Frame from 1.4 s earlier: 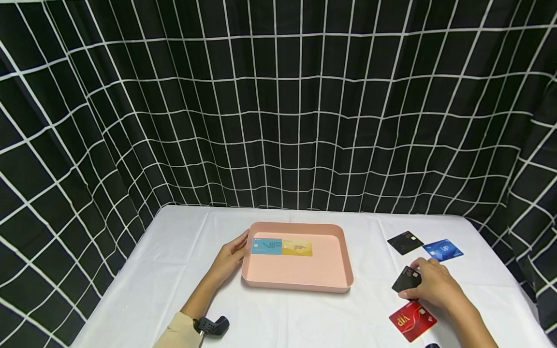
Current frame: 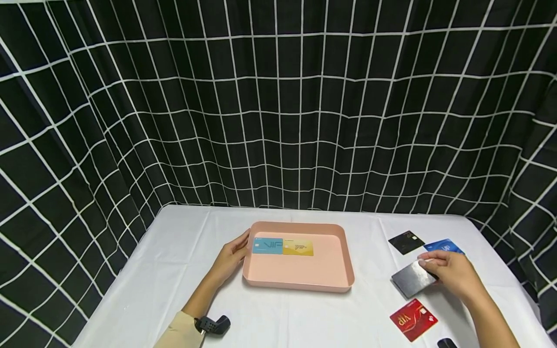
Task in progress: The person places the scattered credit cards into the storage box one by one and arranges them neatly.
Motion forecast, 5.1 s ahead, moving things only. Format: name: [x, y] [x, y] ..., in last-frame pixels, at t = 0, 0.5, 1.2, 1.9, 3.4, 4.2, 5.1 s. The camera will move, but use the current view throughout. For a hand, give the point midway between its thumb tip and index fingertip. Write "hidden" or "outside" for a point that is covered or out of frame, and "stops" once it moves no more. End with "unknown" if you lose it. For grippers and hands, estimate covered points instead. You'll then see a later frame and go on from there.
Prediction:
black credit card: [414, 277] [403, 267] [395, 268] [384, 267] [344, 250] [321, 244] [311, 241]
right hand: [419, 253] [412, 251] [406, 251] [397, 250] [360, 235] [340, 230] [331, 230]

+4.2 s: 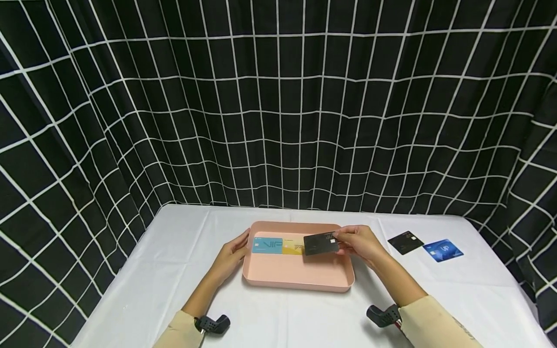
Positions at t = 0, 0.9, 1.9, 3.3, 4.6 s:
black credit card: [321, 244] [311, 241] [310, 244] stops
right hand: [340, 230] [331, 229] [329, 231] [339, 220] [394, 270]

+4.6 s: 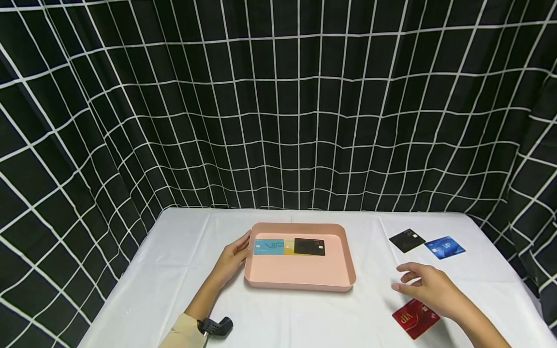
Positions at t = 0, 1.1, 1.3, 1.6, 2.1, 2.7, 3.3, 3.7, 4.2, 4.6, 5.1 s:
red VIP card: [416, 318] [410, 314] [411, 313] [413, 318] [408, 308] [382, 282] [351, 267] [335, 255] [313, 254] [298, 256] [284, 260]
right hand: [395, 268] [410, 300] [411, 294] [413, 289] [409, 280] [387, 259] [360, 247] [346, 236] [327, 236] [315, 239] [305, 242]

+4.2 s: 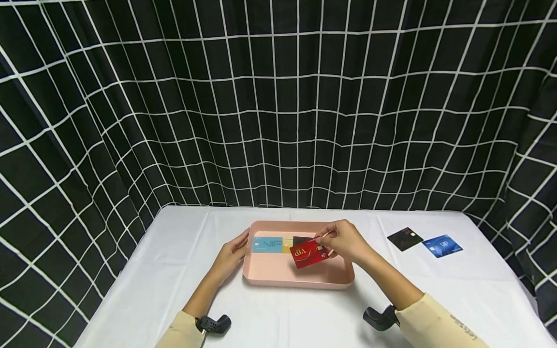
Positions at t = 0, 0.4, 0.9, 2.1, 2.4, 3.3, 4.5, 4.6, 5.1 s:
red VIP card: [312, 252] [297, 255] [283, 258] [268, 260] [267, 261] [265, 266] stops
right hand: [326, 234] [313, 237] [303, 241] [293, 243] [292, 244] [292, 249] [320, 239] [326, 235] [368, 221]

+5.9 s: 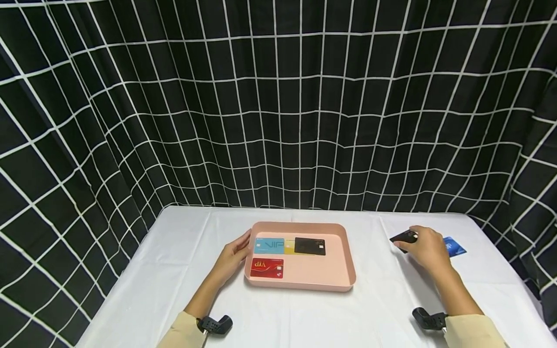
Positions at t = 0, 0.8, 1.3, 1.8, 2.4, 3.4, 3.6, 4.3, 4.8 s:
black credit card: [405, 239] [404, 239] [404, 238] [403, 238] [410, 242] [415, 250] [406, 251] [388, 254] [372, 259]
right hand: [403, 231] [406, 234] [406, 232] [406, 228] [415, 228] [424, 231] [417, 232] [401, 236] [387, 240]

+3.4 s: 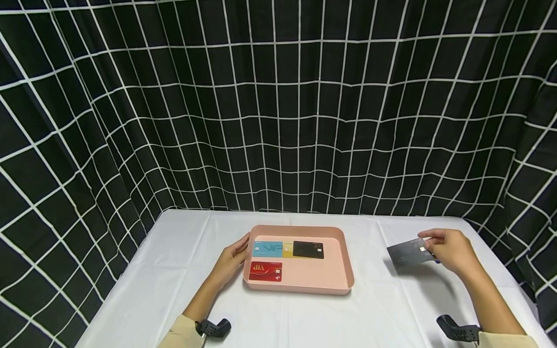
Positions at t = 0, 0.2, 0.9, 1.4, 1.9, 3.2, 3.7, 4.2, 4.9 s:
black credit card: [412, 252] [403, 253] [385, 256] [370, 261] [354, 263] [316, 263] [304, 262] [301, 265] [300, 266]
right hand: [421, 234] [415, 235] [398, 239] [385, 243] [372, 246] [336, 245] [325, 246] [322, 247] [322, 249]

